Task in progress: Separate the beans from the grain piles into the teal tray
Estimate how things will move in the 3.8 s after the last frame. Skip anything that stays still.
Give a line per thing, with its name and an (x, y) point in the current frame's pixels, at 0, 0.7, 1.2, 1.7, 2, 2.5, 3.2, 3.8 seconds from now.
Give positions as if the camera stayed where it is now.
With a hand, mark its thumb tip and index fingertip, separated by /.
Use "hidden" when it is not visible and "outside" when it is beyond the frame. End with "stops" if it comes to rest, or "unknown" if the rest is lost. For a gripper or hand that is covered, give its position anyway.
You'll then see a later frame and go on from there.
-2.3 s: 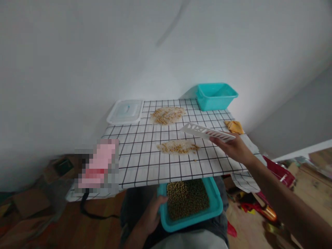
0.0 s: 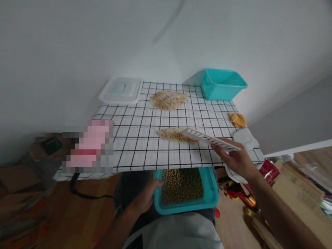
white slotted plastic scraper: (210, 140) (202, 151) (202, 153) (202, 160) (209, 158) (228, 158) (225, 168) (219, 159)
right hand: (215, 149)/(209, 141) (209, 156)/(199, 149) (210, 158)/(200, 151) (211, 167)/(200, 157) (217, 164)/(206, 156) (228, 165)/(223, 157) (227, 176)/(219, 171) (221, 167)/(214, 159)

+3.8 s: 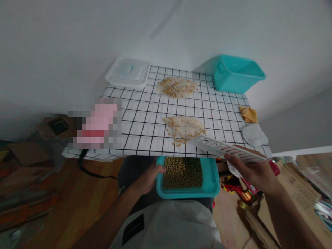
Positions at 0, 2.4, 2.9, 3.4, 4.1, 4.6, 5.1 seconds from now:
white slotted plastic scraper: (227, 150) (210, 155) (206, 136) (194, 142) (196, 157) (205, 157) (195, 110)
teal tray of beans: (187, 176) (175, 175) (174, 175) (174, 175) (173, 176) (175, 177) (174, 180)
left hand: (166, 168)/(173, 163) (153, 168)/(157, 165) (152, 169)/(158, 162) (151, 170)/(157, 162) (150, 170)/(154, 167) (153, 169)/(158, 162) (152, 172)/(158, 163)
right hand: (228, 158)/(222, 150) (213, 165)/(206, 157) (206, 148)/(203, 138) (199, 153)/(192, 144) (202, 165)/(191, 156) (213, 160)/(203, 153) (202, 118)/(196, 109)

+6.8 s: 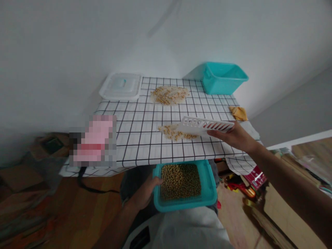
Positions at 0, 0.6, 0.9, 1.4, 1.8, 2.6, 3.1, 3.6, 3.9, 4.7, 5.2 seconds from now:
white slotted plastic scraper: (205, 127) (210, 136) (216, 138) (213, 147) (209, 149) (231, 145) (226, 150) (202, 142) (212, 143) (227, 155) (233, 154)
right hand: (211, 134)/(205, 127) (214, 143)/(209, 139) (222, 146)/(217, 142) (219, 154)/(212, 151) (215, 157)/(208, 152) (232, 154)/(227, 148) (223, 157)/(216, 152) (208, 147)/(202, 144) (215, 149)/(210, 146) (225, 159)/(217, 154) (235, 162)/(229, 157)

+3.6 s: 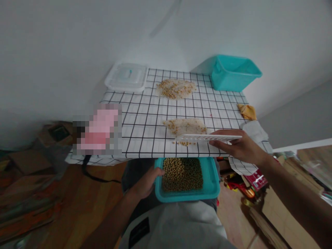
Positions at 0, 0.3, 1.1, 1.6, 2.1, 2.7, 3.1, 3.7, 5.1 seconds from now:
white slotted plastic scraper: (209, 138) (218, 141) (234, 153) (240, 153) (228, 151) (217, 145) (215, 155) (220, 145) (228, 156)
right hand: (214, 144)/(208, 140) (222, 147)/(216, 143) (232, 158)/(223, 152) (241, 161)/(235, 156) (232, 159)/(226, 154) (220, 154)/(215, 147) (221, 161)/(214, 157) (223, 154)/(218, 149) (231, 164)/(223, 157)

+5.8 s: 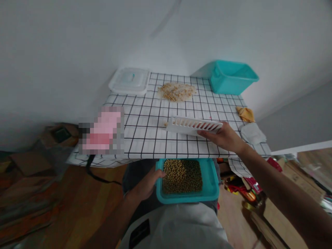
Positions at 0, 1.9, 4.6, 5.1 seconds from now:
white slotted plastic scraper: (194, 127) (210, 135) (181, 133) (195, 123)
right hand: (201, 134)/(196, 129) (217, 139)/(207, 134) (188, 145)/(183, 134) (201, 131)/(198, 123)

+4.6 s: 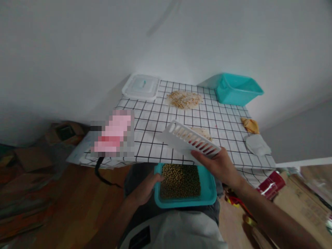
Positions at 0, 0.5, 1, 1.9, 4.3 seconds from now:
white slotted plastic scraper: (190, 140) (202, 131) (223, 121) (207, 122) (247, 152)
teal tray of beans: hidden hidden hidden (191, 189) (205, 187)
right hand: (197, 153)/(192, 141) (209, 139)/(205, 131) (228, 127)/(224, 121) (210, 123)/(203, 121) (250, 159)/(245, 154)

